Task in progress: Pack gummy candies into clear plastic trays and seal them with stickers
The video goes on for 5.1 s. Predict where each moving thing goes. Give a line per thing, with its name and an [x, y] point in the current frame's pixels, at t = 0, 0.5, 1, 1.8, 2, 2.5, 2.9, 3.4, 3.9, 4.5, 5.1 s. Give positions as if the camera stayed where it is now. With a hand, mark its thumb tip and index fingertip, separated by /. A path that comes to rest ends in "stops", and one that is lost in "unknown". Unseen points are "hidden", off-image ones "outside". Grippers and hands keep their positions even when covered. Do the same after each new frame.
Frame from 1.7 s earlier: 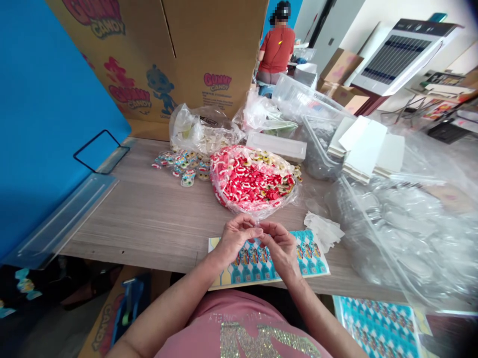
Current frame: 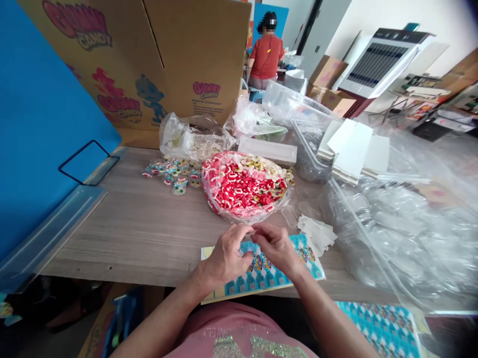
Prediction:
clear plastic tray: [250, 234] [230, 228] [230, 239] [236, 241] [232, 238] [243, 234] [242, 234] [240, 232] [243, 235] stops
red and white gummy teeth: hidden hidden [233, 239] [239, 241] [236, 237] [248, 232] [247, 233] [244, 230] [248, 232] stops
yellow gummy eyeball: hidden hidden hidden hidden [265, 207] [236, 230] [234, 234] [232, 233] [235, 237] stops
left hand: [248, 250]/[250, 229] [227, 223]/[225, 215] [235, 229]/[234, 224] [235, 238]/[232, 230] [231, 227]/[233, 226] [237, 227]/[240, 226] [237, 226]/[239, 226] [237, 228]/[238, 220] [234, 226]/[241, 224] [237, 232]/[241, 223] [234, 228]/[242, 226]
right hand: [260, 231]/[256, 224] [246, 199]/[247, 202] [248, 241]/[233, 245] [260, 199]/[258, 200] [261, 209]/[263, 207] [254, 227]/[245, 227] [285, 207]/[279, 208] [267, 193]/[264, 195] [262, 192]/[261, 195] [280, 189]/[274, 186] [275, 177]/[270, 176]

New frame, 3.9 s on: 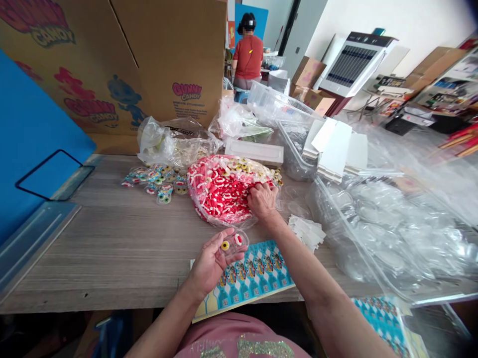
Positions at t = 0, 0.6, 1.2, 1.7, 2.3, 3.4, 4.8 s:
clear plastic tray: [234, 243] [234, 242] [235, 245] [218, 247] [221, 248] [238, 256] [222, 263]
clear plastic tray half: hidden hidden hidden hidden hidden [298, 226] [252, 246]
red and white gummy teeth: [239, 240] [237, 237] [239, 241] [233, 238] [226, 235] [241, 249] [227, 256]
yellow gummy eyeball: [226, 246] [225, 246] [225, 248] [221, 250] [215, 252] [228, 261] [211, 265]
yellow gummy eyeball: hidden hidden [261, 176] [246, 202] [218, 251] [233, 264] [216, 270]
left hand: [224, 235]/[232, 231] [227, 240]/[231, 230] [225, 237]/[233, 233] [219, 235]/[222, 223] [216, 241]/[219, 231] [229, 252]/[234, 241] [215, 254]/[220, 247]
right hand: [252, 195]/[252, 198] [270, 191]/[264, 188] [264, 180]/[259, 178] [225, 249]/[219, 238] [234, 246]/[228, 244] [299, 211]/[295, 207] [257, 250]/[249, 247]

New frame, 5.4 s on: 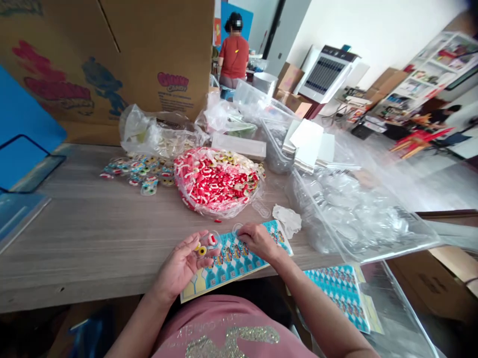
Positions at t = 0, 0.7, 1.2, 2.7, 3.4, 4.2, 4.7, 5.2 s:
clear plastic tray: [207, 244] [213, 243] [214, 243] [175, 229] stops
clear plastic tray lid: hidden hidden hidden [210, 225] [218, 229] [206, 224] [183, 236] [174, 229]
clear plastic tray half: [239, 232] [256, 217] stops
red and white gummy teeth: [212, 239] [218, 238] [219, 239] hidden [182, 228] stops
yellow gummy eyeball: [198, 247] [205, 244] [205, 246] [167, 228] stops
yellow gummy eyeball: [202, 251] [210, 248] [209, 248] [166, 233] stops
left hand: [203, 241]/[207, 232] [211, 238]/[214, 229] [211, 237]/[214, 231] [205, 233]/[196, 204] [226, 240]/[224, 212] [211, 230]/[210, 208] [174, 234]/[177, 235] [153, 232]/[153, 224]
right hand: [243, 236]/[239, 240] [268, 202]/[264, 203] [278, 184]/[274, 186] [217, 234]/[214, 240] [215, 230]/[218, 230] [212, 238]/[211, 245] [195, 237]/[190, 219] [179, 235]/[175, 230]

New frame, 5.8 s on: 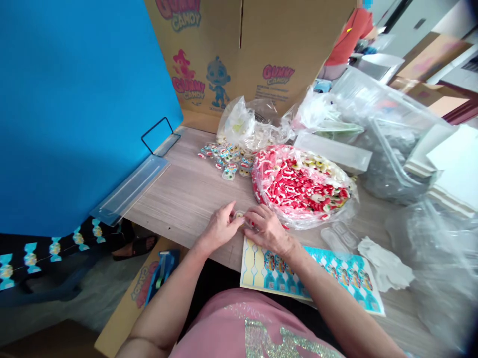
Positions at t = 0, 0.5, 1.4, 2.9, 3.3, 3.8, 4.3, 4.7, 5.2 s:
clear plastic tray: [243, 219] [274, 232] [258, 232] [275, 253] [292, 240] [284, 228] [281, 228] [277, 230] [274, 238]
clear plastic tray lid: [243, 218] [275, 231] [259, 231] [276, 254] [293, 241] [285, 229] [281, 228] [277, 230] [275, 239]
red and white gummy teeth: [265, 226] [283, 233] [260, 230] [283, 251] [299, 241] hidden hidden hidden hidden
yellow gummy eyeball: [251, 221] [266, 230] hidden hidden hidden hidden hidden hidden hidden
yellow gummy eyeball: [252, 226] [269, 235] hidden hidden [287, 238] [280, 225] [276, 224] [272, 228] [270, 236]
blue candy-shaped sticker: hidden hidden [268, 259] [340, 234] [315, 220] [292, 233] [286, 232] [283, 234] [278, 241]
left hand: [244, 219]/[241, 205] [282, 242]/[277, 228] [261, 235]/[258, 233] [290, 254]/[284, 251] [296, 244]/[294, 242] [291, 233]/[289, 233] [290, 235]/[286, 234] [286, 236]/[282, 235] [279, 241]/[277, 244]
right hand: [248, 226]/[243, 220] [285, 238]/[284, 224] [271, 242]/[267, 242] [333, 248]/[342, 237] [314, 226]/[323, 220] [296, 234]/[294, 238] [293, 233]/[289, 237] [288, 234]/[285, 236] [291, 242]/[281, 237]

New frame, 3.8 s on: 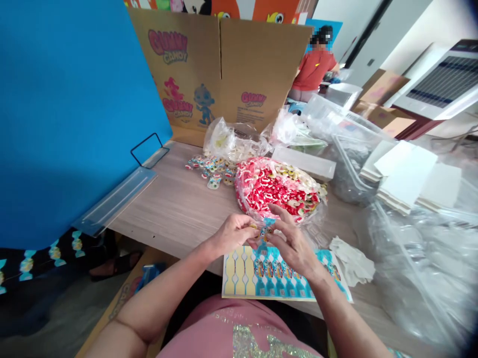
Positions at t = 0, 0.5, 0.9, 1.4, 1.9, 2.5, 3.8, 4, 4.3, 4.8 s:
clear plastic tray: [258, 230] [256, 230] [252, 232] [250, 240] [247, 243] [250, 239] [231, 196] hidden hidden hidden
clear plastic tray lid: [258, 230] [256, 230] [252, 232] [250, 240] [247, 243] [250, 239] [231, 196] hidden hidden hidden
yellow gummy eyeball: [253, 226] [251, 226] [247, 229] [245, 237] [243, 241] hidden hidden hidden hidden hidden
blue candy-shaped sticker: [266, 234] [262, 233] [259, 236] [255, 243] [250, 248] [249, 238] [230, 197] hidden hidden hidden
sheet of blue stickers: [285, 274] [285, 274] [285, 274] [285, 274] [285, 274] [285, 274] [285, 274] [285, 274] [285, 274] [283, 264]
left hand: [263, 233]/[262, 234] [262, 234]/[259, 235] [259, 236]/[256, 236] [254, 241]/[253, 245] [245, 244]/[245, 249] [250, 245]/[251, 242] [232, 200]/[229, 203] unknown
right hand: [267, 233]/[266, 237] [266, 233]/[262, 237] [262, 234]/[260, 237] [264, 242]/[255, 237] [252, 247]/[250, 247] [250, 242]/[253, 246] [258, 236]/[256, 225] [274, 248]/[270, 248] [309, 246]/[310, 248] [325, 238]/[321, 237]

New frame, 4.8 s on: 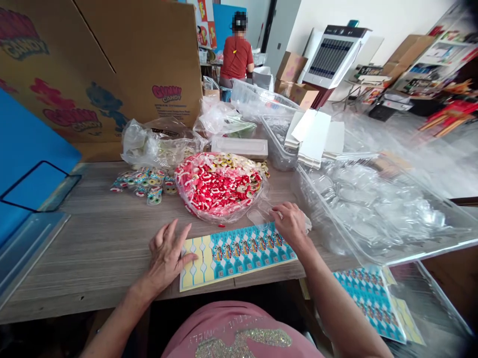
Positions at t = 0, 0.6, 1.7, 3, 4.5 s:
clear plastic tray: [267, 209] [270, 207] [206, 255] [207, 260] [205, 255]
left hand: [193, 252]/[189, 228] [195, 244]/[198, 233] [197, 237]/[205, 230] [200, 236]/[212, 238] [203, 238]/[206, 238]
right hand: [272, 212]/[270, 213] [275, 205]/[273, 208] [250, 196]/[248, 197] [207, 245]/[202, 247] [236, 212]/[231, 215]

